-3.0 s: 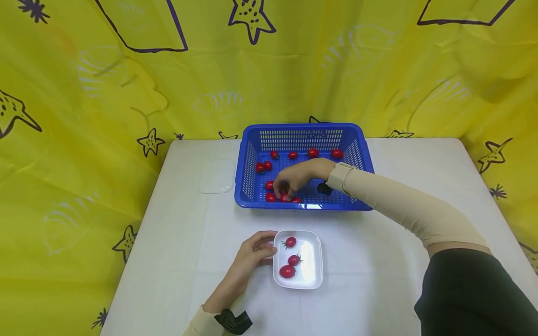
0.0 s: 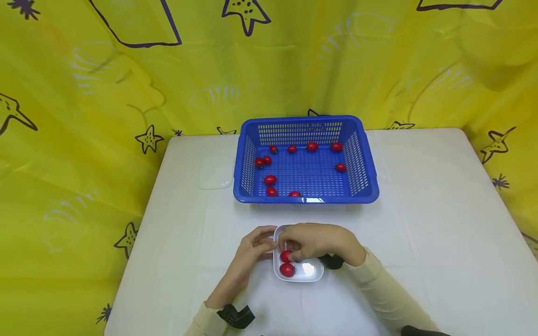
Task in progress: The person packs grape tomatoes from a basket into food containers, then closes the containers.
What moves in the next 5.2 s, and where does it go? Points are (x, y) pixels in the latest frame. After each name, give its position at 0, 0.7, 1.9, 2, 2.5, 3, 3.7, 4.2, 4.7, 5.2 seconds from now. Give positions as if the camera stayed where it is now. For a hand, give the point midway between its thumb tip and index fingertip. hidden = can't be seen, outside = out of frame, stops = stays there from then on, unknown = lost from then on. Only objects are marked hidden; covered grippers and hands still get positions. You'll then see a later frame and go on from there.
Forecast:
red grape tomato: (295, 195) (295, 195) (295, 195) (295, 195) (295, 195) (295, 194) (294, 183) (295, 175) (294, 187) (291, 213)
right hand: (291, 258) (290, 251) (294, 185) (294, 185) (295, 194) (294, 198) (297, 189) (297, 180) (295, 191) (292, 219)

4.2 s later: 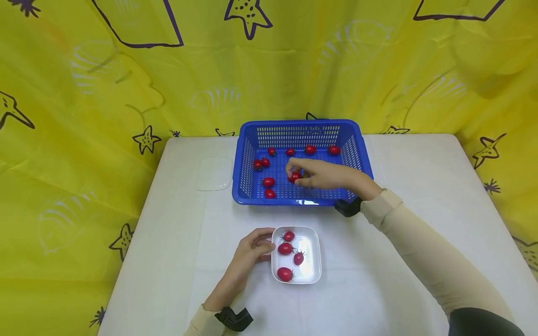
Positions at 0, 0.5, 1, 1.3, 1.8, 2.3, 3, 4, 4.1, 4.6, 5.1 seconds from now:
red grape tomato: (294, 176) (293, 189) (290, 215) (288, 231) (291, 252) (292, 257) (298, 258) stops
right hand: (296, 182) (294, 193) (292, 220) (292, 236) (294, 258) (292, 265) (295, 256) (287, 200) (284, 195) (275, 180) (270, 183)

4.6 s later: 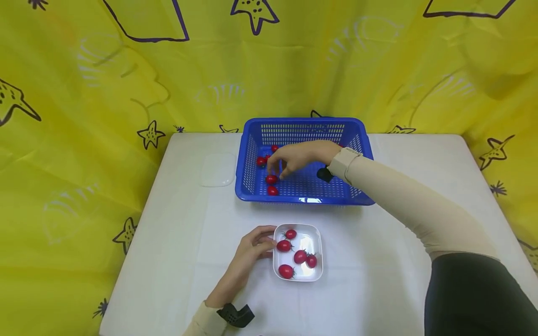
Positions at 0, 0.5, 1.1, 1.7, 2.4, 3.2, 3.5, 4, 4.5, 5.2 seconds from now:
red grape tomato: (272, 179) (271, 180) (274, 181) (288, 179) (293, 190) (288, 235) (287, 243) (286, 255) stops
right hand: (279, 177) (273, 180) (277, 184) (289, 183) (294, 198) (289, 241) (288, 249) (289, 259) (289, 262) (294, 261)

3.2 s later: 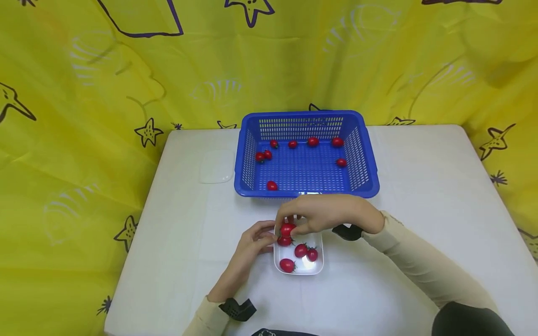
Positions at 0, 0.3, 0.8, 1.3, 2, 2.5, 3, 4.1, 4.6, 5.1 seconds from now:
red grape tomato: (288, 230) (287, 238) (287, 250) stops
right hand: (288, 236) (288, 244) (289, 254) (289, 257) (294, 255) (295, 228) (284, 197) (276, 180) (276, 188) (283, 190)

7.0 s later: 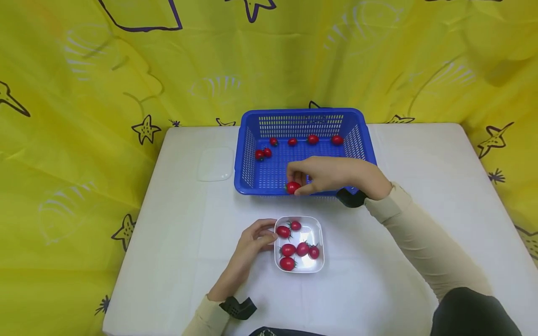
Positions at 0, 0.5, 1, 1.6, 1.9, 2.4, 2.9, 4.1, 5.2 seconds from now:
red grape tomato: (293, 188) (295, 207) (297, 232) (294, 242) stops
right hand: (299, 192) (299, 213) (301, 236) (298, 246) (299, 246) (301, 243) (314, 226) (333, 158) (341, 156)

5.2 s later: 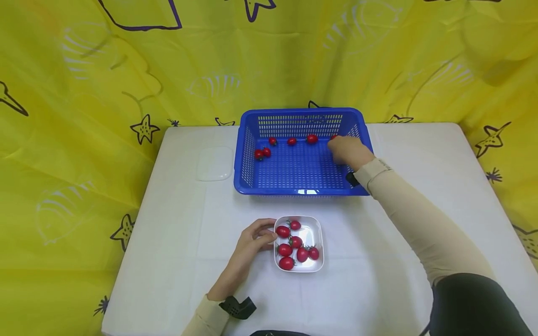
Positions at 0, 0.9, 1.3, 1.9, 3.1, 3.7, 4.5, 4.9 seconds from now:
red grape tomato: hidden hidden hidden hidden (321, 153) (321, 173) (303, 218) (301, 232)
right hand: (340, 156) (341, 159) (341, 159) (334, 160) (323, 158) (323, 176) (304, 221) (302, 235)

